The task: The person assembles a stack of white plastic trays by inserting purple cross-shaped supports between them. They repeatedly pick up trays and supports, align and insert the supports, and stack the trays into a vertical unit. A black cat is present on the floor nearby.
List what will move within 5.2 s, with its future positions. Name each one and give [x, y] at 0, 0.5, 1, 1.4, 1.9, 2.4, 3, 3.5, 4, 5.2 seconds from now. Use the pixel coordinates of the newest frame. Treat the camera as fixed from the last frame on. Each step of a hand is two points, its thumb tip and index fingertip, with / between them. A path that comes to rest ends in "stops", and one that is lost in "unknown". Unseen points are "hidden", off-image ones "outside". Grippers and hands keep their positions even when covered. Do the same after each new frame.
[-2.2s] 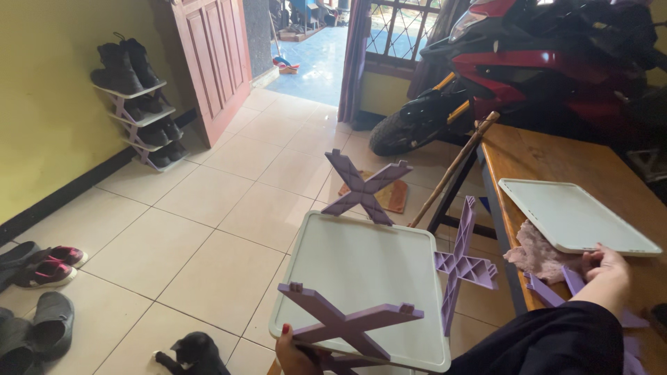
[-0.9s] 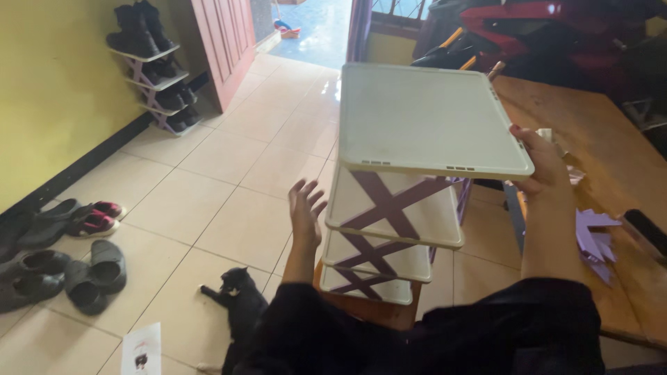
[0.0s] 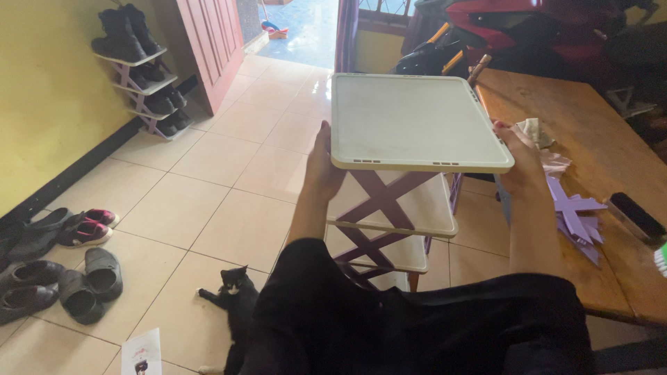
white plastic tray: [415, 121] [409, 114] [405, 109] [401, 119] [404, 117] [407, 119] [414, 117] stops
left hand: [325, 126]/[352, 121] [340, 162]/[346, 143] [348, 163]/[363, 149] [346, 164]/[369, 153] [338, 158]/[366, 157] [348, 147]/[362, 157] [349, 142]/[361, 150] [362, 145]/[364, 150] [398, 202]/[339, 189] [348, 167]/[335, 148]
right hand: [502, 123]/[494, 121] [482, 160]/[475, 155] [476, 137]/[462, 131] [472, 146]/[467, 140] [471, 149]/[465, 144] [466, 158]/[460, 154] [456, 159]/[434, 154] [450, 165]/[441, 165] [444, 177]/[454, 155] [420, 209]/[455, 205]

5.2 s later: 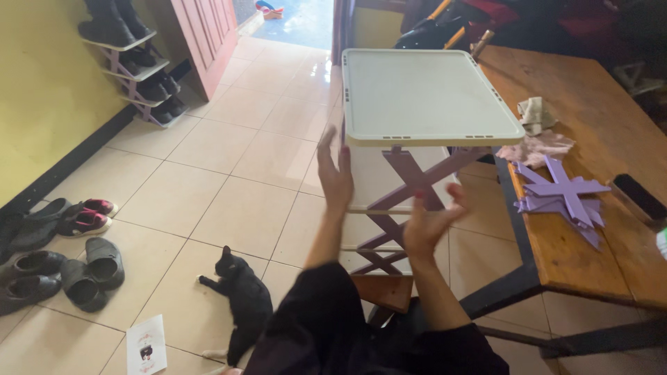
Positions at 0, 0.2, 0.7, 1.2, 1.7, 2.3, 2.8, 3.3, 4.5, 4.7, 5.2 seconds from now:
white plastic tray: [422, 95] [422, 95] [413, 92] [415, 91] [411, 90] [415, 95] [413, 94] [415, 92] [406, 99] [407, 97] [410, 90]
white and purple tiered rack: [391, 206] [390, 208] [395, 209] [401, 208] [398, 208] [396, 210] [401, 207] [405, 205] [396, 207] [396, 207] [388, 199]
left hand: [344, 148]/[330, 129] [382, 168]/[378, 148] [389, 152]/[385, 135] [389, 153]/[386, 133] [369, 124]/[401, 136] [378, 134]/[395, 144] [374, 133]/[387, 135] [433, 162]/[394, 152] [380, 135]/[393, 142] [381, 132]/[392, 142] [427, 191]/[386, 168]
right hand: [418, 189]/[453, 184] [443, 178]/[441, 162] [435, 130]/[431, 127] [439, 132]/[437, 128] [435, 141]/[426, 140] [430, 140]/[425, 140] [489, 155]/[517, 141] [487, 124]/[484, 122] [468, 142]/[477, 129] [466, 141]/[476, 126] [452, 164]/[459, 157]

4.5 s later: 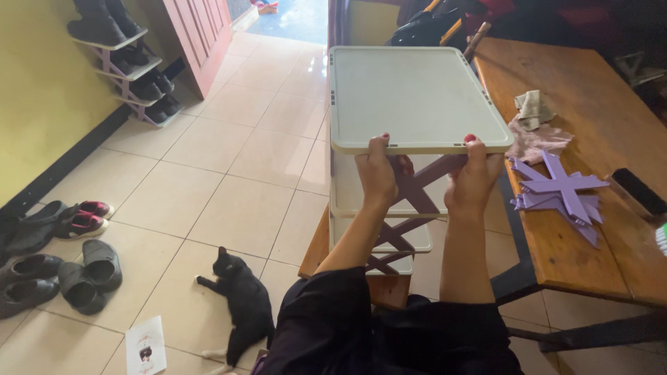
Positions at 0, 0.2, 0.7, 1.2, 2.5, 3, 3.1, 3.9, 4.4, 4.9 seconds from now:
white plastic tray: [411, 97] [412, 96] [415, 88] [436, 98] [424, 95] [421, 95] [423, 95] [414, 94] [409, 96] [414, 104]
white and purple tiered rack: [398, 208] [398, 208] [389, 199] [388, 200] [379, 205] [379, 199] [380, 201] [387, 200] [382, 203] [384, 221]
left hand: [382, 134]/[396, 142] [383, 131]/[395, 142] [429, 193]/[389, 168] [383, 172]/[352, 135] [394, 139]/[426, 140] [407, 133]/[433, 134] [409, 134]/[432, 138] [367, 112]/[390, 129] [371, 114]/[387, 124] [377, 121]/[392, 137]
right hand: [473, 143]/[483, 129] [471, 141]/[482, 126] [456, 164]/[463, 156] [421, 213]/[448, 196] [432, 147]/[424, 126] [426, 150]/[423, 134] [428, 152]/[422, 135] [444, 160]/[461, 147] [441, 164]/[460, 150] [452, 174]/[461, 155]

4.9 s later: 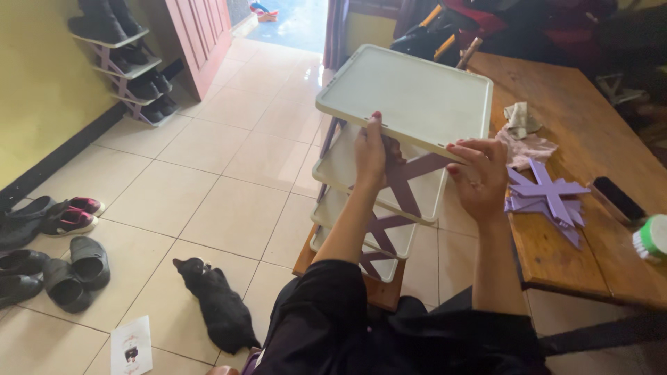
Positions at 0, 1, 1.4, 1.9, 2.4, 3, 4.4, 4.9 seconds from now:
white plastic tray: [410, 99] [413, 99] [400, 99] [400, 99] [400, 99] [400, 99] [422, 110] [410, 107]
white and purple tiered rack: [380, 203] [377, 185] [382, 190] [382, 190] [373, 189] [366, 199] [376, 192] [387, 194]
purple cross-shaped support: [548, 189] [548, 189] [548, 189] [541, 184] [580, 131] [397, 109] [400, 56] [385, 78]
left hand: [375, 117]/[388, 133] [336, 82]/[349, 70] [312, 137]/[312, 122] [360, 167]/[358, 152] [394, 188]/[373, 168] [400, 188]/[371, 174] [348, 105]/[350, 95] [360, 98]/[335, 80]
right hand: [444, 166]/[452, 147] [425, 161]/[429, 151] [444, 186]/[461, 172] [539, 209]/[550, 199] [579, 171]/[585, 157] [439, 128]/[451, 100] [413, 99]/[424, 66] [433, 94]/[436, 71]

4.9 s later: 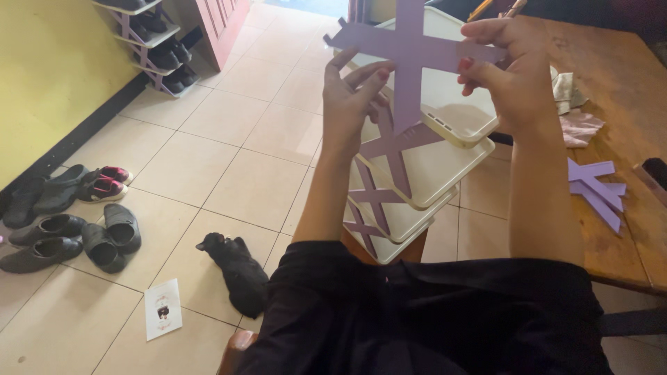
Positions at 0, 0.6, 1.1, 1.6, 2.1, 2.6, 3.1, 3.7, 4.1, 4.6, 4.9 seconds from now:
white plastic tray: [443, 83] [443, 83] [443, 83] [443, 83] [443, 83] [433, 78] [428, 81] [439, 75] [444, 47] [451, 26] [446, 32]
white and purple tiered rack: [406, 177] [406, 177] [400, 175] [393, 153] [386, 144] [381, 161] [380, 169] hidden hidden hidden hidden
purple cross-shaped support: [409, 48] [402, 9] [465, 23] [438, 4] outside [420, 5] [415, 11] outside stops
purple cross-shaped support: [584, 174] [584, 174] [584, 174] [584, 174] [584, 174] [584, 174] [584, 174] [584, 174] [573, 174] [575, 182] [604, 152]
left hand: [380, 71]/[353, 51] [366, 79]/[362, 74] [368, 98]/[362, 95] [358, 88]/[376, 96] [345, 80]/[366, 79] [360, 80]/[370, 88] [354, 92]/[360, 97] [358, 77]/[368, 82] [374, 60]/[356, 68] [497, 63]/[488, 36] [497, 77]/[498, 43]
right hand: [463, 66]/[468, 39] [464, 66]/[466, 20] [454, 43]/[436, 46] [424, 39]/[417, 43] [416, 58]/[412, 66] [406, 63]/[409, 63] [401, 69]/[403, 69] [571, 109]/[570, 97] [581, 188]/[571, 164] [577, 193]/[581, 174] [602, 163]/[614, 145]

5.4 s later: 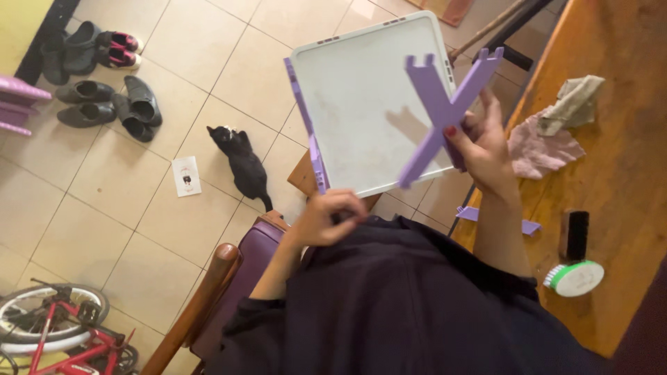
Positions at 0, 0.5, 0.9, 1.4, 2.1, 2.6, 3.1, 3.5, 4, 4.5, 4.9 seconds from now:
purple cross-shaped support: [448, 117] [391, 100] [390, 64] [390, 5] [380, 18] [384, 24] [383, 21] [391, 20] [392, 19] [399, 16] [399, 13]
left hand: [358, 219]/[362, 216] [283, 92]/[284, 87] [340, 47]/[350, 26] [348, 32]/[357, 34] [345, 51]/[355, 49] [342, 56]/[351, 53] [334, 58]/[346, 41] [339, 57]/[348, 43] [350, 26]/[346, 48] [360, 51]/[363, 39] [356, 48]/[359, 43]
right hand: [451, 129]/[479, 84] [402, 103]/[419, 38] [410, 49]/[398, 34] [395, 29]/[394, 21] [394, 39]/[396, 30] [395, 38]/[396, 31] [398, 32]/[399, 25] [398, 35]/[400, 26] [403, 30]/[400, 21] [383, 37]/[387, 21] [384, 37]/[386, 29]

